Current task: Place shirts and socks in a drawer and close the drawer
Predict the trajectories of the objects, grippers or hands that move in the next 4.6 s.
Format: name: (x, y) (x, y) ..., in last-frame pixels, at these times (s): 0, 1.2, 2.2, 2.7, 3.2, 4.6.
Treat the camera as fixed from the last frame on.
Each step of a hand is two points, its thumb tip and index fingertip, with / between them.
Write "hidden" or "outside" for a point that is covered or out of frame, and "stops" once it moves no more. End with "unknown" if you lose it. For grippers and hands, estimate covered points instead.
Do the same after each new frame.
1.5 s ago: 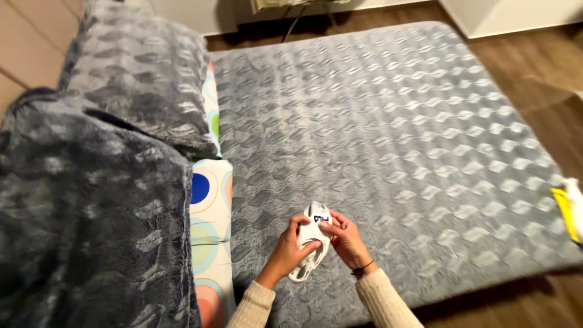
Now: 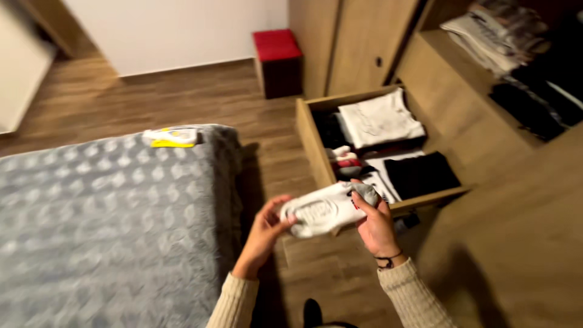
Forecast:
white Fila socks: (328, 209) (379, 198) (382, 187) (382, 187) (382, 187) hidden
wooden clothes drawer: (373, 164) (373, 164) (373, 164) (361, 153) (363, 158) (410, 155)
left hand: (298, 222)/(294, 198) (369, 182)/(376, 183) (341, 122)/(342, 102) (310, 125)/(300, 102) (314, 132)/(302, 101) (394, 117)/(376, 90)
right hand: (353, 194)/(354, 180) (388, 217)/(392, 212) (334, 177)/(353, 166) unknown

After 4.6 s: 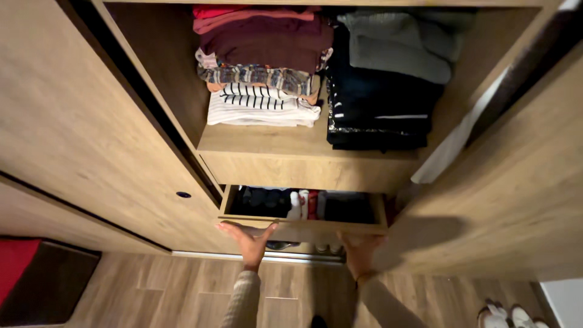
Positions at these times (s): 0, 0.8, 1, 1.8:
left hand: (274, 225)/(222, 223) (276, 192)/(229, 192) (276, 191)/(229, 191) (255, 206)/(216, 197)
right hand: (340, 236)/(385, 236) (338, 205)/(380, 204) (335, 209)/(348, 200) (339, 217)/(335, 211)

